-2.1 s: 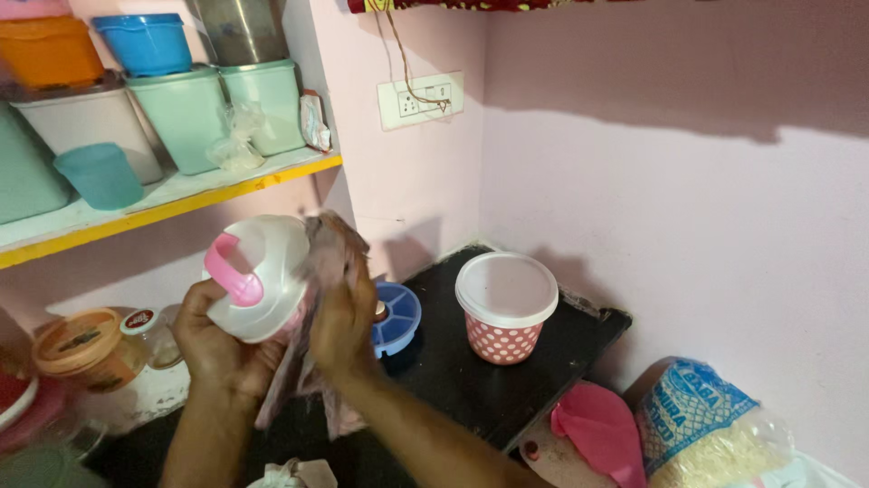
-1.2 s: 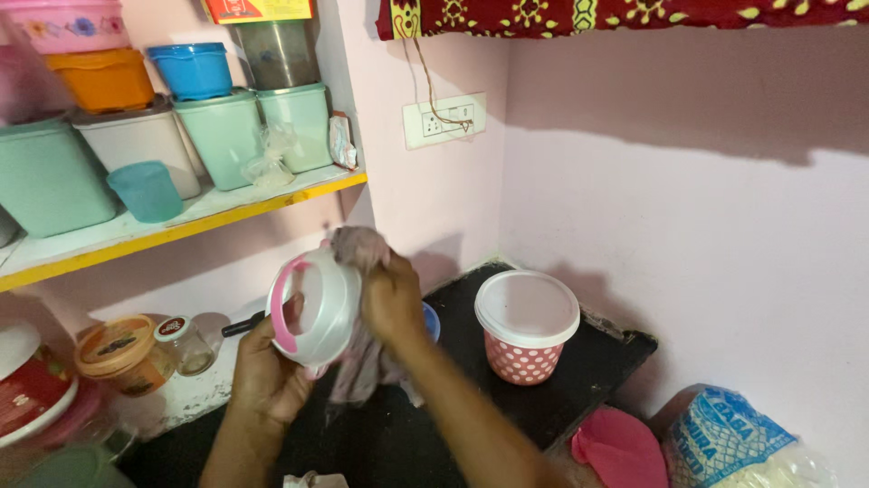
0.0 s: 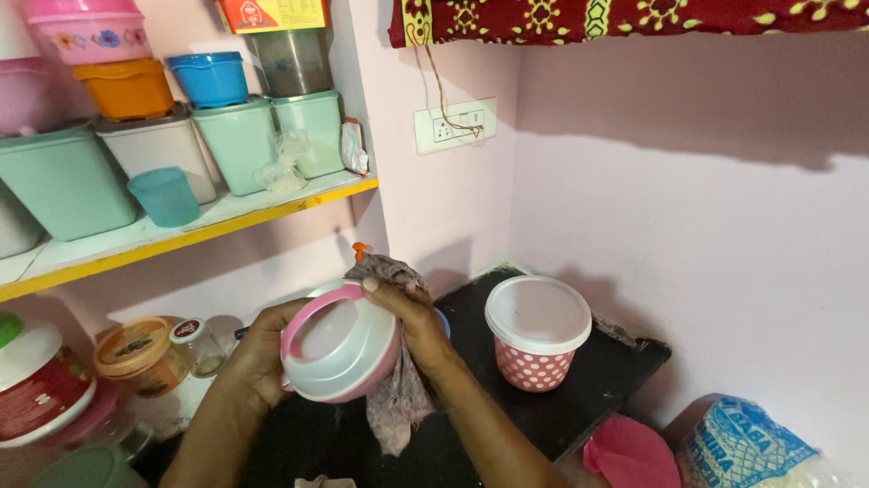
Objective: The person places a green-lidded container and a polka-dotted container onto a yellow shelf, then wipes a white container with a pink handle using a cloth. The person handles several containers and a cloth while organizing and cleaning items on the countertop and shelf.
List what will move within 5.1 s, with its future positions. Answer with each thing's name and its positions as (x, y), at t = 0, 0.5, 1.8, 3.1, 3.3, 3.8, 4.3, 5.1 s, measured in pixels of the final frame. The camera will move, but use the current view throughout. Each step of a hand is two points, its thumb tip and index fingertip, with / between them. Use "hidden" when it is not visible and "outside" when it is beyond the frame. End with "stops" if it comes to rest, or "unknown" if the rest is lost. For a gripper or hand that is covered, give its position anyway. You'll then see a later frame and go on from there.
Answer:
white container with pink handle: (339, 343) (332, 356) (318, 365) (271, 338) (277, 354) (294, 365) (282, 358) (266, 349)
mauve rag: (396, 366) (388, 330) (362, 347) (388, 376) (388, 351) (396, 376) (351, 413) (351, 413)
white cloth: (323, 483) (323, 483) (323, 483) (323, 483) (323, 483) (323, 483) (323, 483) (355, 389)
left hand: (311, 302)/(330, 309) (300, 313)/(323, 313) (297, 339)/(308, 315) (223, 339)/(267, 309) (232, 359)/(269, 330) (260, 372)/(271, 348) (262, 369)/(261, 342) (258, 353)/(244, 328)
right hand: (382, 280)/(361, 281) (362, 331)/(359, 301) (368, 317)/(355, 292) (397, 283)/(400, 317) (375, 289)/(388, 312) (350, 401)/(340, 385) (341, 482)/(331, 476) (370, 293)/(366, 304)

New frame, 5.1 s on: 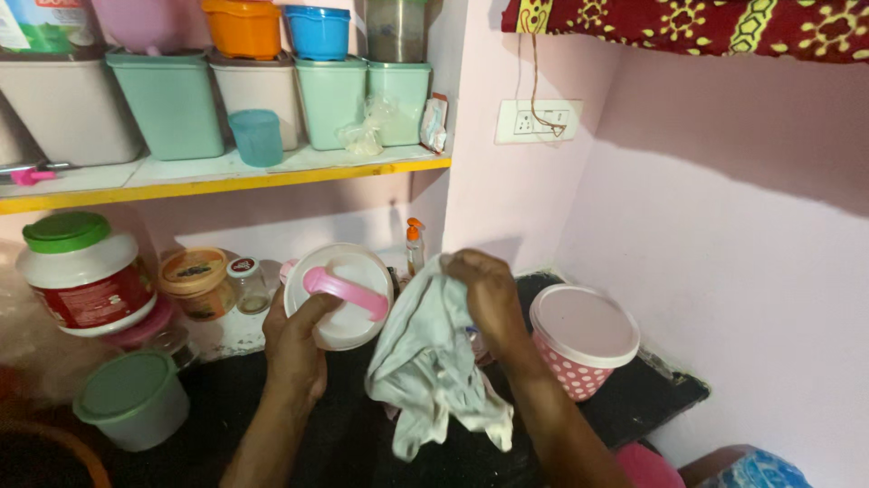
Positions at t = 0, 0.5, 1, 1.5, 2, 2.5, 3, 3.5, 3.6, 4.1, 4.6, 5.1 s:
white container with pink handle: (338, 296) (376, 297) (387, 275) (399, 293) (394, 278) (394, 280) (411, 291) (514, 320) (508, 326) (419, 314) (475, 332) (512, 352)
white cloth: (432, 355) (436, 350) (457, 356) (454, 355) (483, 372) (477, 354) (473, 370) (519, 440) (518, 444) (495, 429) (519, 443) (546, 469)
pink polka-dotted container with white lid: (582, 339) (582, 339) (582, 339) (582, 339) (582, 339) (582, 339) (582, 339) (582, 339) (598, 330) (499, 316) (557, 328) (571, 364)
left hand: (333, 297)/(321, 270) (382, 303)/(376, 271) (400, 285)/(385, 229) (405, 291)/(392, 249) (395, 272)/(383, 227) (399, 278)/(386, 240) (411, 276)/(408, 253) (495, 304)/(508, 311) (490, 311)/(504, 317) (400, 296)/(414, 301) (454, 316)/(472, 316) (501, 329)/(513, 333)
right hand: (445, 265)/(438, 275) (408, 277)/(409, 241) (422, 261)/(430, 227) (440, 269)/(439, 248) (442, 265)/(424, 248) (435, 267)/(419, 254) (459, 291)/(452, 271) (543, 357)/(553, 334) (538, 353)/(545, 338) (447, 382)/(445, 357) (515, 377)/(514, 349) (577, 346)/(596, 354)

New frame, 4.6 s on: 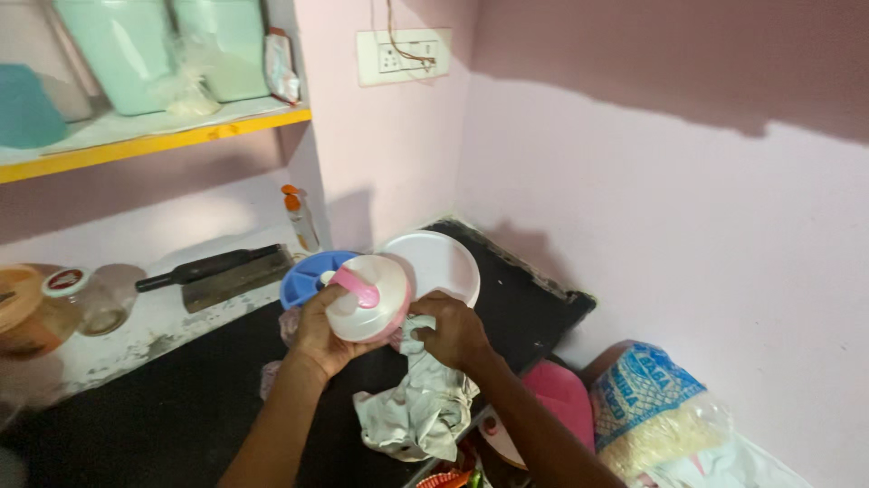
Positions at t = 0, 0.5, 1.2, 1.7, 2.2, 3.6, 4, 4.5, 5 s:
white container with pink handle: (368, 298) (408, 311) (266, 347) (169, 467) (242, 365) (292, 305) (285, 301) (275, 300) (279, 310)
white cloth: (418, 403) (443, 416) (423, 388) (345, 407) (379, 401) (376, 369) (352, 386) (355, 379) (363, 374)
pink polka-dotted container with white lid: (432, 281) (470, 312) (365, 311) (223, 386) (290, 334) (293, 366) stops
left hand: (340, 286)/(365, 282) (390, 291)/(408, 291) (226, 320)/(258, 322) (114, 456)/(162, 441) (205, 345)/(239, 346) (310, 327)/(284, 265) (314, 327)/(290, 262) (301, 334)/(295, 269) (309, 336)/(294, 270)
right hand: (415, 335)/(410, 308) (475, 290)/(496, 294) (397, 298)/(400, 289) (282, 358)/(294, 329) (332, 316)/(348, 304) (360, 268)/(358, 255) (299, 282)/(310, 258) (287, 279)/(279, 260) (286, 289)/(276, 270)

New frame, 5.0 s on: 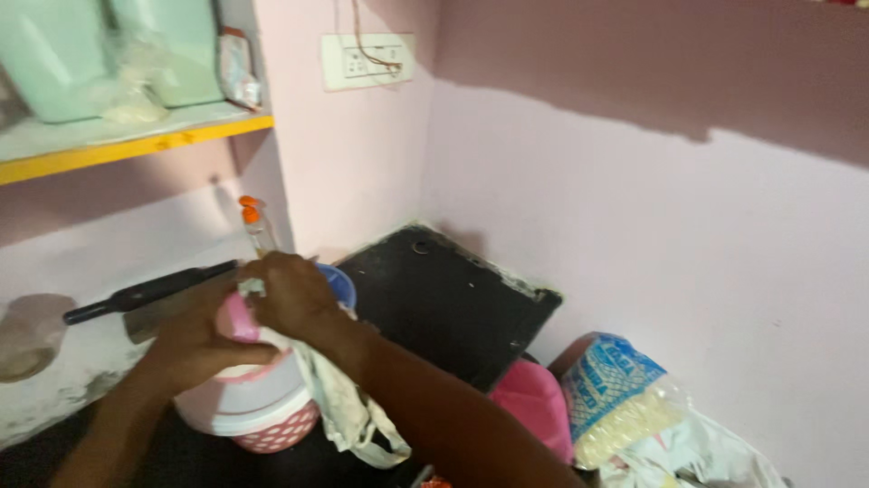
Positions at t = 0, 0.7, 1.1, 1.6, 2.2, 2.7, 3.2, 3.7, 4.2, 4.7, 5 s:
white container with pink handle: (244, 329) (259, 313) (257, 314) (256, 315) (250, 312) (251, 318) (245, 316) (252, 320) stops
white cloth: (342, 393) (350, 372) (345, 382) (352, 382) (338, 372) (338, 370) (334, 370) (335, 361) (339, 355) (355, 356) (357, 352)
left hand: (281, 357)/(260, 283) (290, 345)/(271, 264) (292, 346)/(265, 267) (290, 340)/(261, 266) (286, 343)/(251, 271) (287, 344)/(244, 272) (285, 342)/(240, 281) (287, 351)/(249, 279) (285, 358)/(244, 282) (281, 347)/(228, 273) (278, 346)/(224, 272)
right hand: (251, 305)/(239, 284) (264, 286)/(258, 276) (250, 289)/(246, 272) (260, 288)/(245, 272) (264, 290)/(266, 274) (275, 294)/(274, 278) (264, 289)/(266, 288) (275, 299)/(276, 287) (283, 308)/(281, 293) (331, 263)/(325, 250) (325, 233)/(339, 221)

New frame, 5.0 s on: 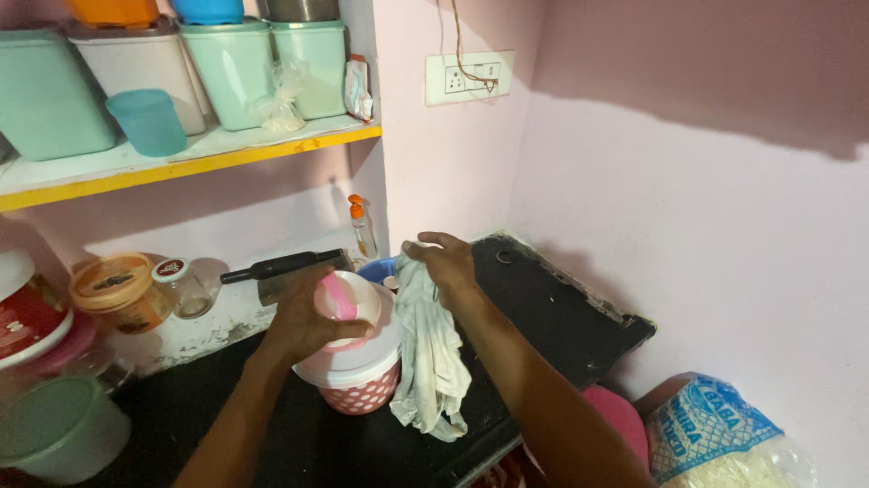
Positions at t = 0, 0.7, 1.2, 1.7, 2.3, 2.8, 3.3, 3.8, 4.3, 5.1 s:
white container with pink handle: (348, 306) (331, 303) (331, 299) (340, 306) hidden hidden hidden hidden (343, 307) (333, 303)
white cloth: (429, 350) (401, 349) (411, 361) (419, 363) (364, 349) (363, 358) (351, 353) (352, 364) (400, 361) (269, 373)
left hand: (365, 333)/(328, 268) (361, 335)/(337, 270) (359, 331)/(348, 280) (361, 332)/(348, 273) (343, 314)/(338, 290) (347, 326)/(339, 301) (352, 331)/(345, 291) (356, 332)/(343, 281) (370, 330)/(307, 266) (214, 324)/(243, 312)
right hand: (410, 241)/(423, 231) (360, 290)/(345, 283) (363, 309)/(335, 284) (369, 304)/(339, 284) (325, 284)/(323, 274) (329, 281)/(339, 286) (316, 288)/(326, 298) (322, 299)/(331, 302) (410, 311)/(401, 319) (249, 355)/(250, 323)

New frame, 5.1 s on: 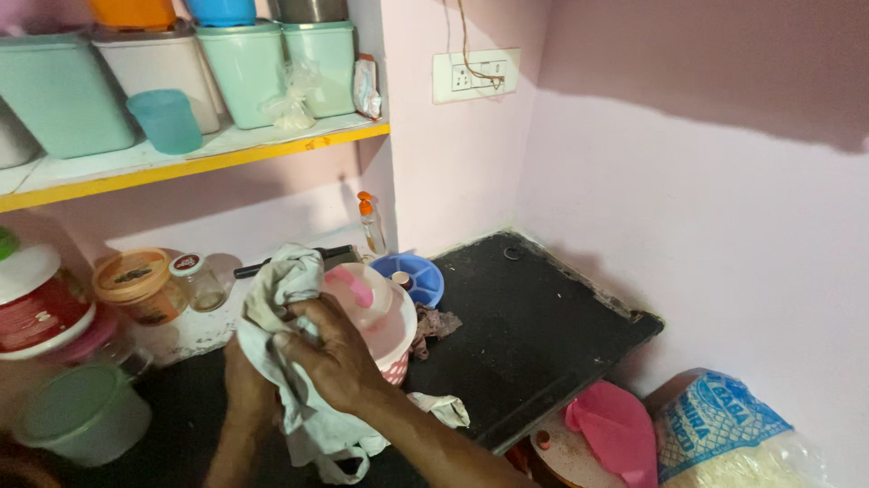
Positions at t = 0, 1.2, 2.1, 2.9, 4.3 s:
white container with pink handle: (357, 294) (359, 304) (356, 304) (350, 306) (359, 314)
white cloth: (296, 359) (309, 377) (339, 374) (326, 387) (329, 388)
left hand: (244, 313)/(270, 303) (347, 329)/(339, 293) (362, 330)/(340, 305) (326, 328)/(332, 301) (322, 342)/(326, 308)
right hand: (281, 341)/(281, 311) (350, 250)/(349, 272) (348, 256)/(347, 258) (349, 249)/(344, 266) (343, 255)/(344, 272)

